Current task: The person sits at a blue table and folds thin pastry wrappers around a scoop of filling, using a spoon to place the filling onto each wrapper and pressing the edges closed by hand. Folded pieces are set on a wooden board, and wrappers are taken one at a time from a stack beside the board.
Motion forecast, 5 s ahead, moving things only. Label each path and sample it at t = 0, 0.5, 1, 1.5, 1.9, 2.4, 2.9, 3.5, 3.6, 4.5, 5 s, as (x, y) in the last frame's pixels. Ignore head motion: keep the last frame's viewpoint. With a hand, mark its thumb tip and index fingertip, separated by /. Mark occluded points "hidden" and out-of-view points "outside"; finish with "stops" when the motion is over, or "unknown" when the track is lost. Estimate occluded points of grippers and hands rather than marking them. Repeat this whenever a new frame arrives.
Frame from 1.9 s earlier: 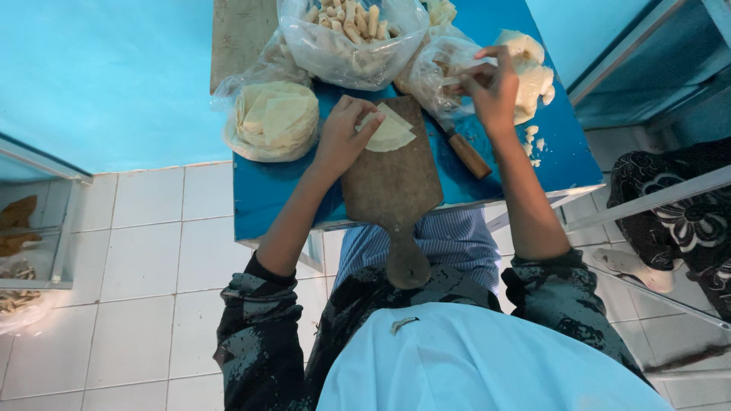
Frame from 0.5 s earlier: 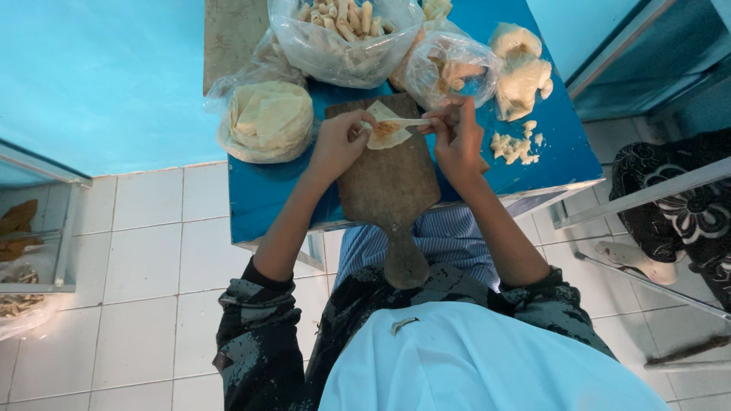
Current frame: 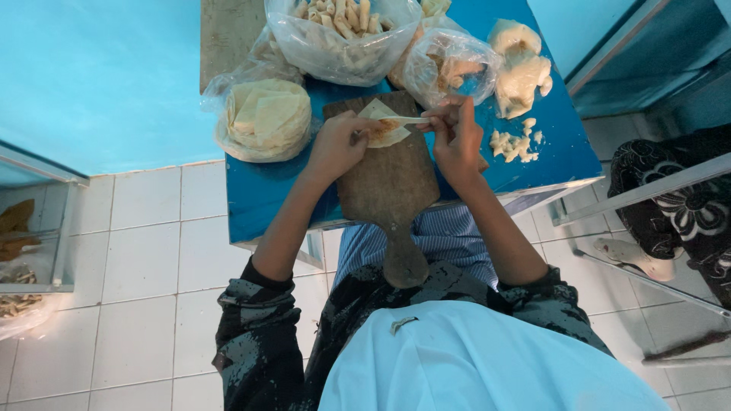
white plastic spoon: (407, 120) (405, 119) (400, 115) (434, 102) (462, 92) stops
left hand: (365, 137)/(376, 126) (365, 131)/(360, 122) (364, 130)/(358, 120) (372, 130)/(365, 119) (372, 131)/(369, 120) (376, 136)/(373, 122) (377, 137)/(376, 130) (375, 143)/(376, 132) (375, 138)/(377, 132) (370, 126)/(372, 122) (371, 135)/(372, 130)
right hand: (436, 114)/(444, 102) (440, 115)/(448, 105) (441, 108)/(450, 97) (482, 81)/(501, 51) (404, 134)/(409, 108) (394, 131)/(400, 98) (391, 147)/(388, 106) (388, 145)/(381, 110) (386, 145)/(379, 112) (392, 128)/(377, 91) (386, 134)/(376, 100)

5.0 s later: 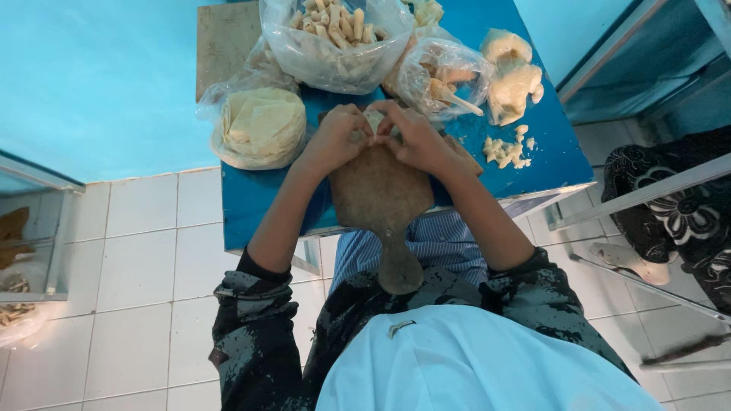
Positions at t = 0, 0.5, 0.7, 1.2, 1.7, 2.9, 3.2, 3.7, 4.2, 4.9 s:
white plastic spoon: (456, 99) (456, 99) (456, 99) (456, 99) (456, 99) (456, 99) (456, 99) hidden hidden (448, 77)
thin pastry wrapper: (375, 127) (374, 126) (373, 125) (372, 121) (369, 118) (370, 103) hidden hidden hidden hidden
left hand: (367, 141)/(368, 136) (365, 137)/(368, 130) (365, 133)/(368, 128) (365, 131)/(365, 123) (363, 129)/(363, 120) (369, 116)/(359, 88) (363, 99)/(352, 77) (361, 90)/(351, 74) (360, 89)/(354, 77) (363, 97)/(357, 92)
right hand: (382, 141)/(371, 108) (386, 132)/(368, 100) (385, 130)/(369, 101) (377, 129)/(366, 102) (379, 127)/(365, 97) (381, 112)/(389, 71) (389, 130)/(386, 85) (417, 56)/(440, 11) (476, 104)/(477, 83) (458, 72)/(471, 47)

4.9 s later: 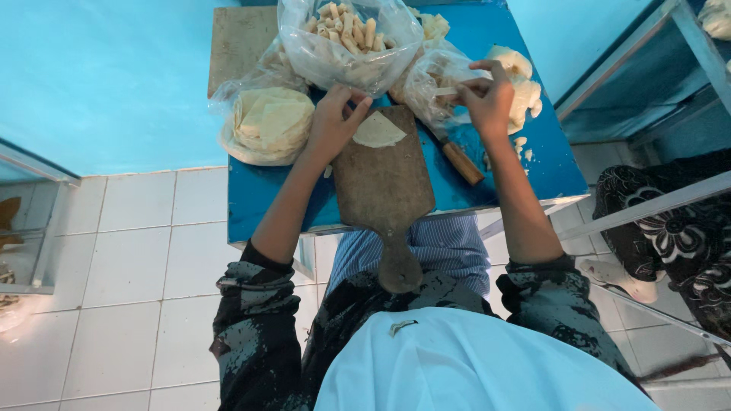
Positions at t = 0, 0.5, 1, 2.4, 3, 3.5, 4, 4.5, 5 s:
white plastic spoon: (450, 90) (471, 92) (400, 125) hidden (464, 114) stops
left hand: (368, 104)/(362, 99) (362, 141)/(351, 131) (359, 128)/(352, 117) (376, 132)/(373, 122) (379, 135)/(379, 132) (379, 137)/(375, 130) (379, 136)/(377, 128) (378, 138)/(378, 124) (377, 137)/(378, 133)
right hand: (459, 86)/(473, 63) (506, 95)/(522, 77) (432, 121)/(442, 101) (473, 104)/(487, 78) (404, 131)/(404, 104) (406, 134)/(410, 100) (391, 130)/(393, 95) (390, 131)/(399, 91) (390, 148)/(386, 110)

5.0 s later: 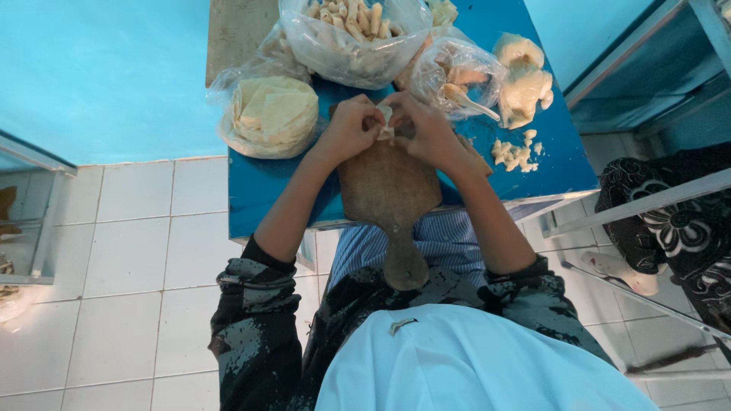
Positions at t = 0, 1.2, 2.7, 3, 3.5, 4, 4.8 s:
thin pastry wrapper: (385, 123) (382, 118) (378, 114) (376, 112) (377, 108) (375, 96) outside
left hand: (380, 128)/(381, 123) (374, 122)/(375, 117) (373, 120)/(373, 116) (373, 121)/(372, 115) (369, 116)/(372, 108) (362, 105)/(367, 88) (343, 13)/outside
right hand: (393, 140)/(390, 100) (390, 120)/(385, 86) (385, 122)/(376, 84) (385, 118)/(372, 85) (388, 114)/(377, 81) (383, 102)/(386, 65) (396, 88)/(396, 64)

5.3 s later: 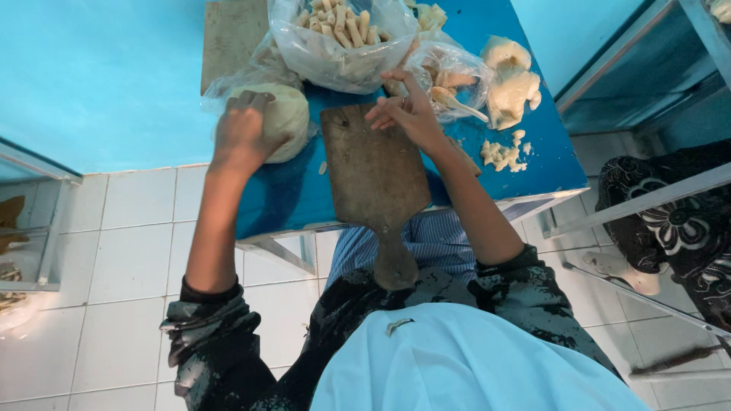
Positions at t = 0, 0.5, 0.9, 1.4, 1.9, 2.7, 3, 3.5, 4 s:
triangular pastry wrapper: hidden (272, 98) (265, 90) (370, 119) (373, 115) (376, 123) (376, 128) (373, 116) (372, 108)
ragged pastry wrapper: hidden hidden hidden (351, 97) (316, 100) (349, 126) (345, 122) (346, 125) (363, 129)
left hand: (291, 137)/(272, 98) (258, 104)/(257, 100) (247, 80)/(250, 83) (340, 101)/(339, 102) (301, 91)/(299, 89) (344, 119)/(341, 98) (340, 114)/(336, 94) (343, 117)/(340, 96) (357, 126)/(353, 107)
right hand: (382, 100)/(382, 75) (380, 104)/(380, 78) (378, 112)/(378, 82) (384, 109)/(393, 77) (382, 109)/(384, 85) (387, 115)/(391, 92) (388, 121)/(392, 95) (385, 115)/(389, 91) (376, 126)/(376, 91)

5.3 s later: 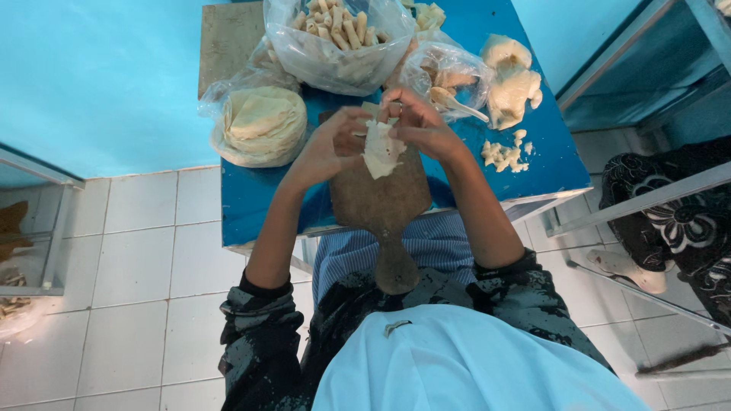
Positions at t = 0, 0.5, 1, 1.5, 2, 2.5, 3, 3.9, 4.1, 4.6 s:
ragged pastry wrapper: (382, 147) (387, 141) (371, 122) (378, 133) (376, 131) (380, 123) (376, 126) (377, 137) stops
left hand: (365, 161)/(365, 122) (366, 158)/(366, 124) (357, 118)/(357, 114) (370, 130)/(366, 125) (360, 138)/(360, 135) (366, 123)/(361, 120) (362, 133)/(359, 128) (363, 138)/(350, 128) (360, 134)/(351, 126) (351, 130)/(350, 128)
right hand: (392, 135)/(385, 103) (393, 128)/(392, 98) (391, 117)/(381, 99) (393, 122)/(387, 91) (394, 135)/(381, 114) (398, 112)/(398, 88) (393, 128)/(386, 112) (399, 119)/(396, 98) (397, 119)/(395, 98) (397, 122)/(396, 108)

